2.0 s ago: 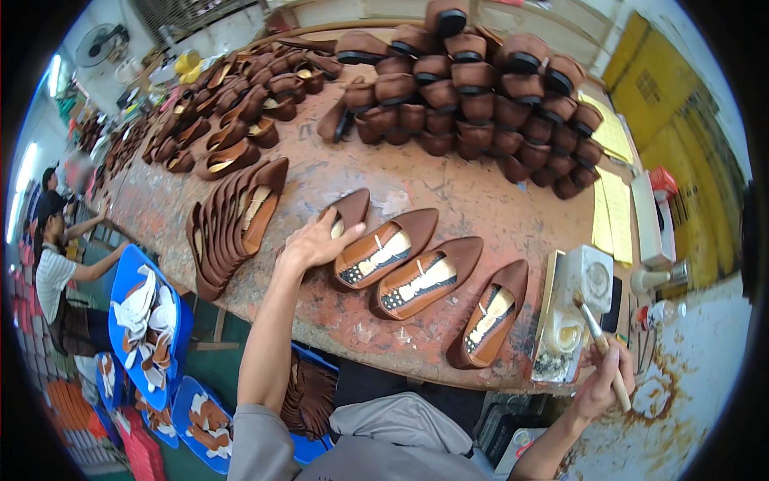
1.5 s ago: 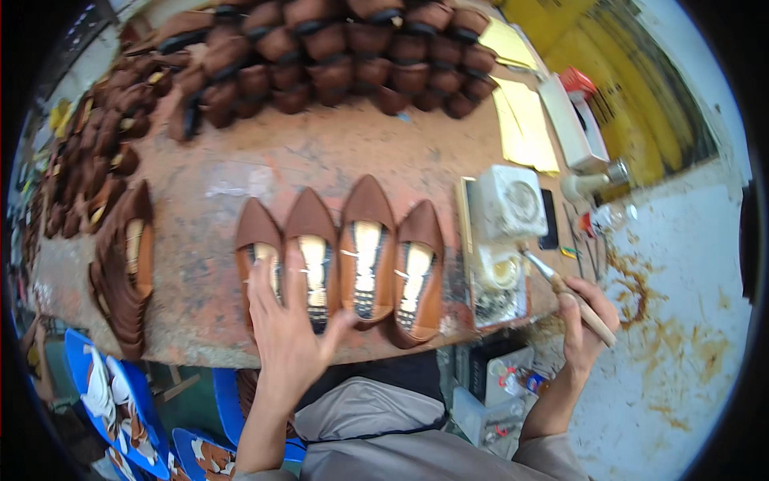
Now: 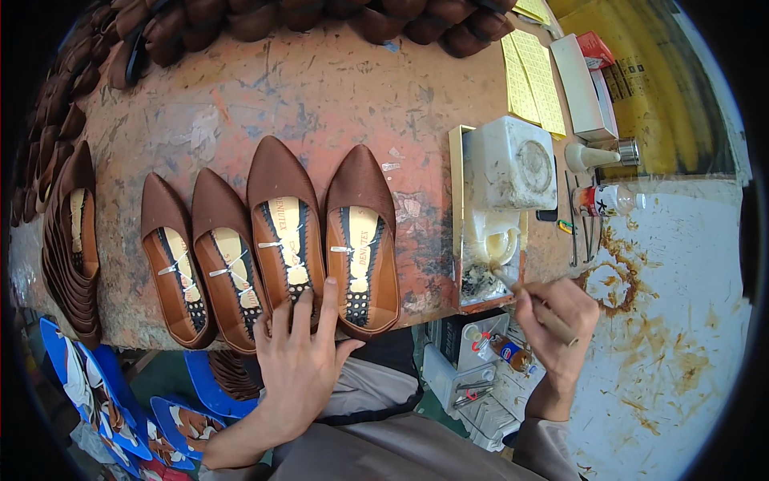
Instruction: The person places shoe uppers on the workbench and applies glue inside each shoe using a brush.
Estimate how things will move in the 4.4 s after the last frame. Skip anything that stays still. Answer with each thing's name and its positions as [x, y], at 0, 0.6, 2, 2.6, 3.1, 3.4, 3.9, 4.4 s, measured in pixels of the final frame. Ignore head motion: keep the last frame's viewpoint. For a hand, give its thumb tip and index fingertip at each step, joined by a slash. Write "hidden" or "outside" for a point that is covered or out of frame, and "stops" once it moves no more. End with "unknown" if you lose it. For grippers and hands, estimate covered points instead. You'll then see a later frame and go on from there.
wooden-handled glue brush: [537, 309] [443, 305] [391, 285] [547, 284] [550, 306] [494, 326] [372, 346] [350, 274]
brown pointed flat shoe: [228, 261] [228, 261] [228, 261] [252, 260] [258, 276] stops
brown pointed flat shoe: [286, 232] [287, 232] [293, 229] [319, 249] [325, 252] [332, 252] [326, 254] [320, 252]
left hand: [355, 348]/[327, 285] [367, 347]/[333, 284] [362, 347]/[327, 281] [300, 299]/[276, 264] [307, 216]/[331, 179] [302, 222]/[323, 177] [306, 219]/[323, 183] [294, 210]/[320, 179]
right hand: [533, 289]/[537, 288] [440, 302]/[447, 282] [385, 292]/[385, 271] [538, 280]/[540, 274] [533, 288]/[538, 287] [491, 329]/[498, 311] [366, 352]/[356, 338] [342, 259]/[337, 242]

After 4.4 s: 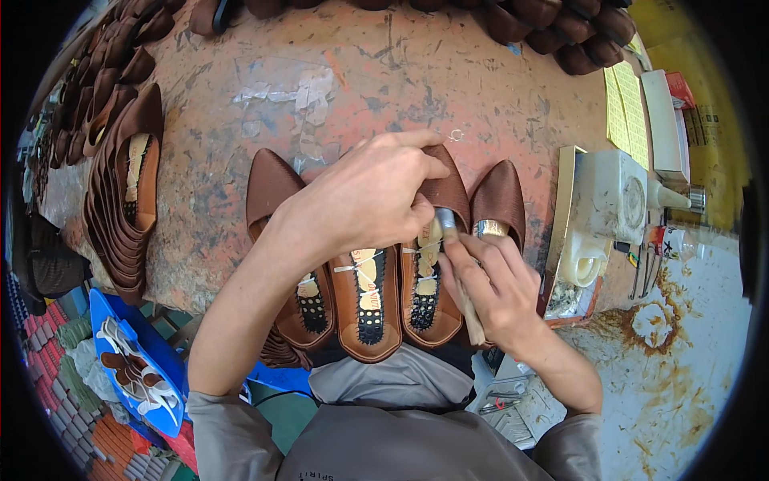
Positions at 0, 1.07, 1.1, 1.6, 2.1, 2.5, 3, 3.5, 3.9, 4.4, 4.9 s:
wooden-handled glue brush: [460, 274] [633, 310] [630, 305] [614, 330] [626, 339] [455, 315] [449, 316] [429, 302] [630, 310] [614, 334] [629, 327]
brown pointed flat shoe: [286, 244] [286, 244] [286, 244] [286, 244] [286, 244] [286, 244] [286, 244] [286, 244] [304, 256] [332, 253] [331, 252]
brown pointed flat shoe: [365, 260] [367, 265] [373, 264] [390, 260] stops
brown pointed flat shoe: [435, 247] [456, 242] stops
left hand: [413, 197]/[441, 169] [352, 214]/[379, 177] [356, 213]/[381, 177] [364, 222]/[392, 163] [373, 222]/[378, 187] [380, 221]/[379, 197] [376, 222]/[377, 199] [358, 200]/[372, 179] [283, 210]/[302, 173] [299, 227]/[307, 168] [370, 366]/[299, 270]
right hand: [451, 257]/[456, 240] [631, 301]/[628, 300] [629, 296]/[626, 296] [608, 314]/[613, 312] [635, 338]/[632, 335] [431, 316]/[432, 301] [430, 313]/[424, 299] [411, 301]/[416, 293] [630, 297]/[627, 300] [611, 316]/[615, 313] [637, 323]/[635, 319]

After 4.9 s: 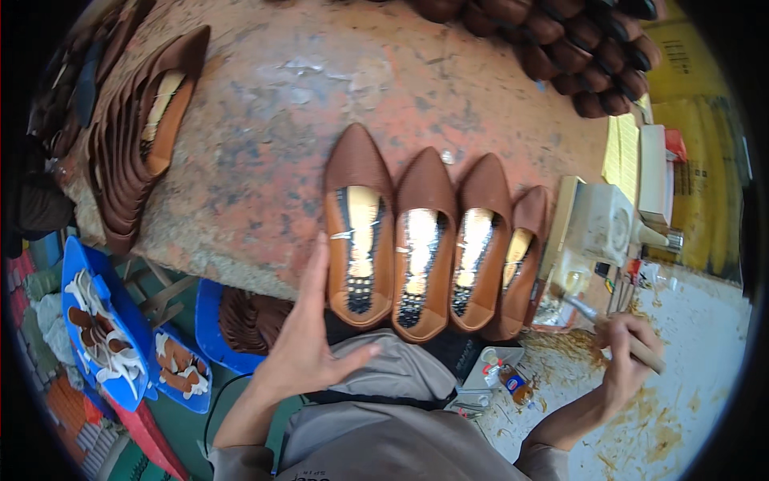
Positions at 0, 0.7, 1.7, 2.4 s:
wooden-handled glue brush: [607, 328] [407, 328] [485, 331] [615, 264]
brown pointed flat shoe: [423, 245] [423, 245] [423, 245] [423, 229]
brown pointed flat shoe: [520, 261] [520, 261] [520, 261] [506, 245]
left hand: [376, 346]/[322, 242] [377, 335]/[316, 235] [363, 333]/[325, 278] [451, 328]/[439, 300]
right hand: [616, 323]/[612, 321] [396, 333]/[382, 321] [480, 307]/[482, 312] [470, 329]/[492, 320]

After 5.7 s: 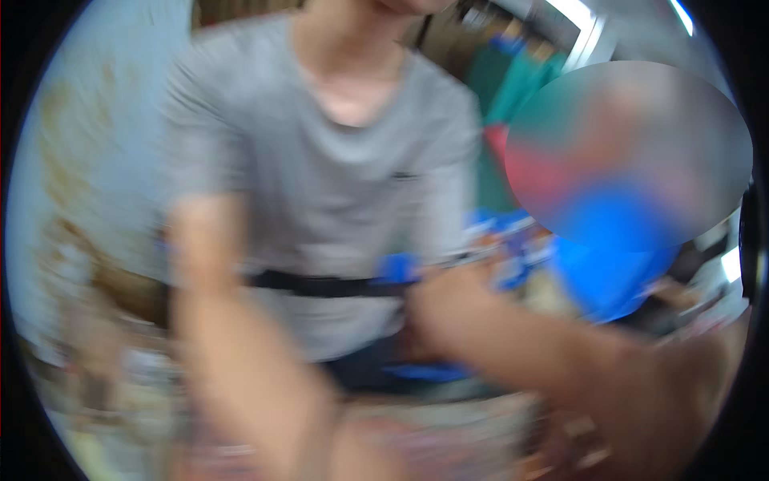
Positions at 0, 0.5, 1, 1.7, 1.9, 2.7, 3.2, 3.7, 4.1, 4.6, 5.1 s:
nested stack of brown shoes: [555, 468] [555, 468] [555, 468] [555, 468] [555, 468] [555, 468] [555, 468] outside outside stops
brown pointed flat shoe: hidden hidden hidden hidden hidden hidden hidden hidden outside outside [231, 475]

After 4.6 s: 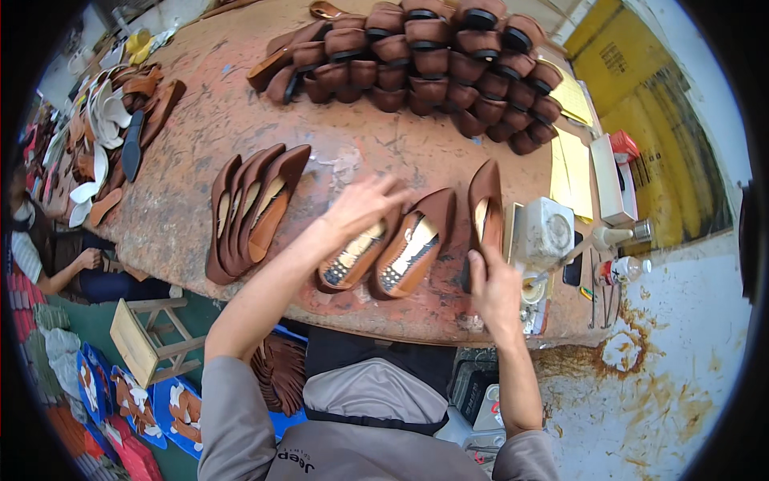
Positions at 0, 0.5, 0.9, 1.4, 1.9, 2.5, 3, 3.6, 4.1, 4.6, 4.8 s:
wooden-handled glue brush: [570, 256] [573, 253] [560, 305] [557, 305] [562, 314] [557, 325] [487, 303] [474, 286] [462, 336] [485, 297] [540, 312]
brown pointed flat shoe: [357, 250] [370, 241] [369, 236] [357, 252] stops
brown pointed flat shoe: [415, 244] [422, 247] [417, 231] [404, 244] [406, 249] [406, 249] [406, 249] [406, 249] [406, 249] [411, 255] [403, 259]
brown pointed flat shoe: [485, 222] [462, 263] [462, 263] [445, 268] [445, 278] [445, 276] [446, 273] [445, 272] [449, 270] stops
left hand: [379, 203]/[407, 185] [411, 242]/[433, 200] [402, 312]/[425, 294] [435, 316]/[447, 279] [448, 250]/[465, 232] [446, 247]/[460, 231] [443, 247]/[459, 230] [445, 246]/[459, 230] [456, 236]/[460, 231] [416, 226]/[438, 206] [397, 228]/[419, 207]
right hand: [470, 255]/[474, 256] [575, 255]/[584, 254] [564, 304]/[565, 303] [556, 306]/[558, 300] [556, 315]/[558, 313] [559, 319]/[561, 317] [487, 309]/[489, 297] [472, 316]/[468, 300] [462, 335]/[464, 321] [475, 298]/[475, 291] [529, 310]/[534, 300]

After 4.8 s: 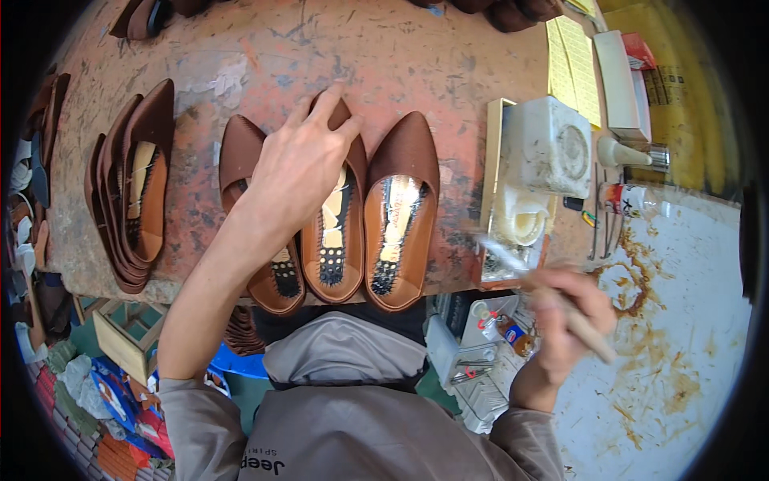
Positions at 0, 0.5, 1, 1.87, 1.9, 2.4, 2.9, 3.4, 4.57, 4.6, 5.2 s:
wooden-handled glue brush: [547, 298] [572, 277] [574, 280] [377, 291] [386, 279] [367, 245] [462, 297] [568, 284] [334, 265] [332, 275] [312, 237]
brown pointed flat shoe: [258, 214] [258, 214] [258, 214] [258, 214] [258, 214] [258, 214] [265, 217] [283, 216] [299, 214] stops
left hand: [320, 153]/[350, 115] [313, 163]/[341, 115] [309, 162]/[323, 122] [330, 163]/[329, 139] [329, 163]/[328, 139] [336, 135]/[314, 140] [241, 176]/[261, 119] [267, 180]/[254, 111] [331, 317]/[252, 231] stops
right hand: [529, 288]/[538, 272] [568, 265]/[572, 260] [567, 267]/[571, 263] [372, 293]/[360, 279] [374, 286]/[361, 272] [361, 233]/[358, 214] [444, 279]/[454, 262] [562, 268]/[566, 265] [316, 267]/[311, 252] [318, 278]/[312, 263] [300, 211]/[285, 200]

